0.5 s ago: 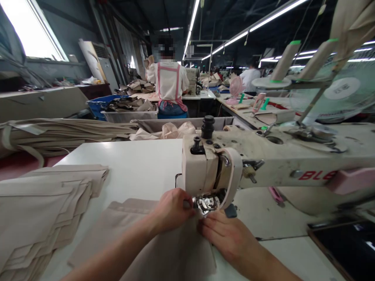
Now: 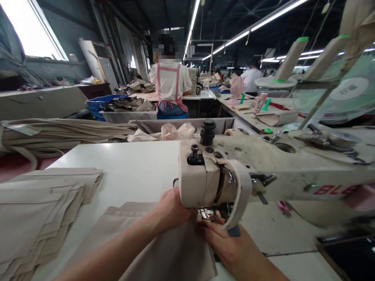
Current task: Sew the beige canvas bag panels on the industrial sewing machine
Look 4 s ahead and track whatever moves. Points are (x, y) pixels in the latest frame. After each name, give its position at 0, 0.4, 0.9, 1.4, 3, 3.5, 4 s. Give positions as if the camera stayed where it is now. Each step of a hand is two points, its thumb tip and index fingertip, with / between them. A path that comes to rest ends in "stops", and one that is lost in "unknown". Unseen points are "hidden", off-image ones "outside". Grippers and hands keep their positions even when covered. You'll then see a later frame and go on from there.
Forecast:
beige canvas bag panel: (158, 248) (157, 246) (140, 248) (138, 248) (140, 237) (141, 209) (153, 255)
right hand: (206, 232)/(195, 233) (205, 228)/(192, 228) (206, 254)/(201, 232) (200, 267)/(197, 256) (208, 266)/(195, 257) (206, 250)/(195, 222) (210, 266)/(198, 249)

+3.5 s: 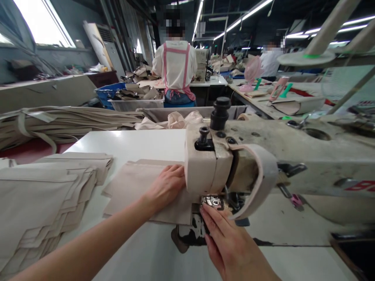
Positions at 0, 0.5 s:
beige canvas bag panel: (149, 193) (162, 236)
right hand: (210, 234)/(200, 208) (215, 250)/(203, 232)

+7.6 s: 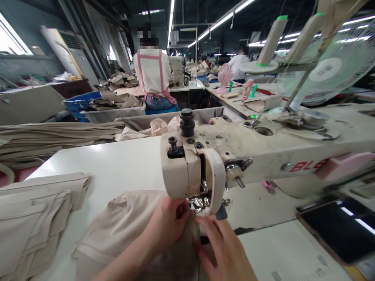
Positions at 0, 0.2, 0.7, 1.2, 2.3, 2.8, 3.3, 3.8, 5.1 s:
beige canvas bag panel: (141, 234) (141, 236) (140, 233) (136, 224) (137, 215) (137, 211) (137, 210) (136, 212) (134, 212)
left hand: (185, 212)/(184, 219) (187, 210)/(187, 216) (185, 206)/(186, 218) (180, 198)/(181, 200) (190, 219)/(196, 221) (184, 213)/(190, 212) (184, 210)/(191, 213) (185, 211)/(191, 215) (184, 206)/(189, 213)
right hand: (204, 241)/(192, 219) (205, 242)/(188, 222) (205, 233)/(189, 216) (205, 232)/(190, 220) (214, 233)/(193, 220) (217, 234)/(194, 214) (217, 237)/(192, 213) (217, 235)/(194, 214) (216, 226)/(195, 209)

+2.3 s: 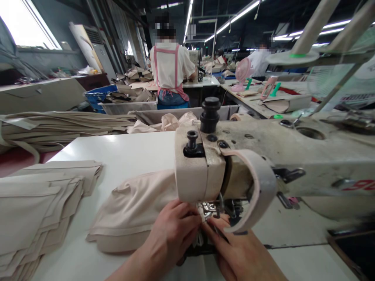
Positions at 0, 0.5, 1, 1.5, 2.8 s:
left hand: (198, 223)/(204, 227) (192, 215)/(198, 215) (192, 212)/(200, 216) (193, 213)/(199, 219) (192, 208)/(198, 216)
right hand: (225, 244)/(201, 225) (227, 245)/(203, 219) (227, 248)/(201, 217) (227, 246)/(202, 218) (226, 235)/(204, 213)

